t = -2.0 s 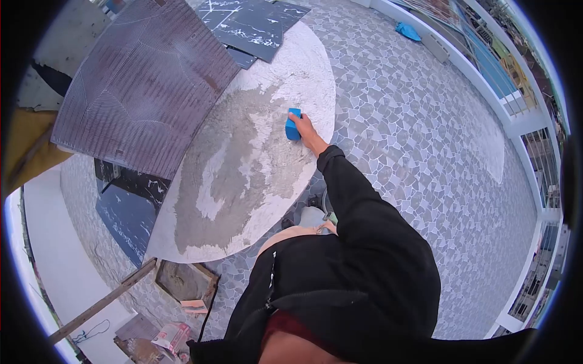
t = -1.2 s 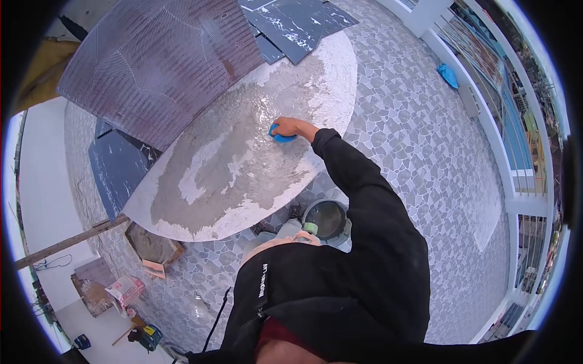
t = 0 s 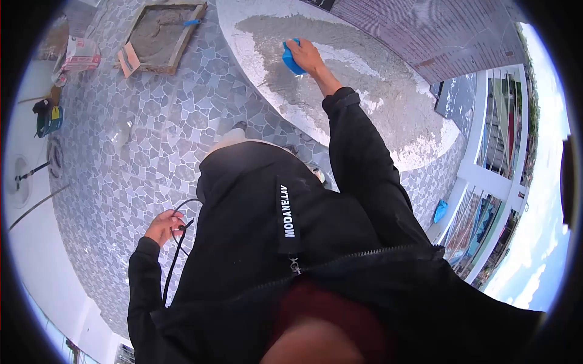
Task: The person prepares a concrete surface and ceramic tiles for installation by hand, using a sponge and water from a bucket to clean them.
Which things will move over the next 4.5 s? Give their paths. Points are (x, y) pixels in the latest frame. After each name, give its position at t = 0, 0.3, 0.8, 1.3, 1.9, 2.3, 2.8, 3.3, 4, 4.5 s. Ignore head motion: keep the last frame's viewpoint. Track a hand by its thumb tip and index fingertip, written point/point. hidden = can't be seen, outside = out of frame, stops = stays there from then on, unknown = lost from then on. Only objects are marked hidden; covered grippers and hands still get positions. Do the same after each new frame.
blue sponge: (292, 57) (300, 69) (338, 94) (328, 106) (267, 9) (318, 195) (308, 182) (332, 211) (421, 152) (424, 167)
left hand: (175, 220)/(180, 215) (152, 188)/(158, 186) (170, 194)/(162, 197) (209, 259)/(203, 256) (247, 183)/(233, 169) (247, 189)/(236, 165) (235, 214)/(231, 193) (252, 211)/(249, 203) (265, 205)/(263, 203) (307, 245)/(304, 242)
right hand: (289, 42)/(294, 46) (282, 59)/(300, 56) (328, 82)/(338, 79) (326, 92)/(332, 94) outside/(268, 2) (319, 192)/(315, 188) (303, 181)/(313, 181) (339, 211)/(332, 205) (423, 151)/(424, 147) (427, 168)/(423, 153)

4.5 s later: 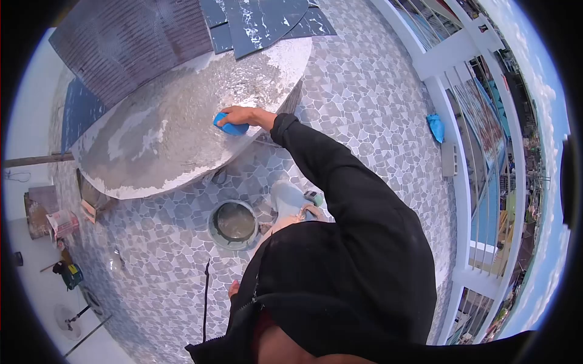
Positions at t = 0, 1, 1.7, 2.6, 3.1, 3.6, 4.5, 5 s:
blue sponge: (230, 125) (273, 74) (162, 54) (233, 231) (196, 221) (138, 201) (73, 47) (67, 60)
left hand: (235, 280)/(234, 277) (263, 272)/(263, 272) (285, 264)/(283, 264) (265, 262)/(262, 261) (263, 255)/(261, 254) (238, 272)/(240, 270) (194, 274)/(196, 273) (223, 294)/(224, 293)
right hand: (219, 125)/(222, 115) (261, 72)/(267, 73) (148, 60)/(149, 60) (226, 237)/(226, 227) (234, 216)/(236, 214) (128, 193)/(133, 200) (66, 54)/(66, 47) (56, 69)/(59, 58)

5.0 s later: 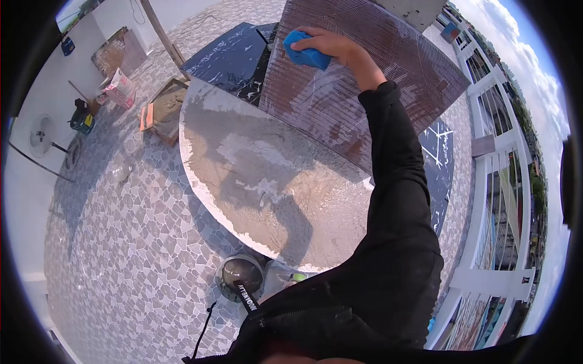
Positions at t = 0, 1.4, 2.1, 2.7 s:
blue sponge: (306, 51) (382, 124) (291, 217) (237, 267)
left hand: (198, 328)/(198, 327) (211, 334)/(211, 332) (234, 352)/(232, 350) (224, 346)/(223, 342)
right hand: (292, 42)/(299, 29) (365, 118)/(361, 117) (337, 165)/(342, 165) (231, 269)/(232, 254)

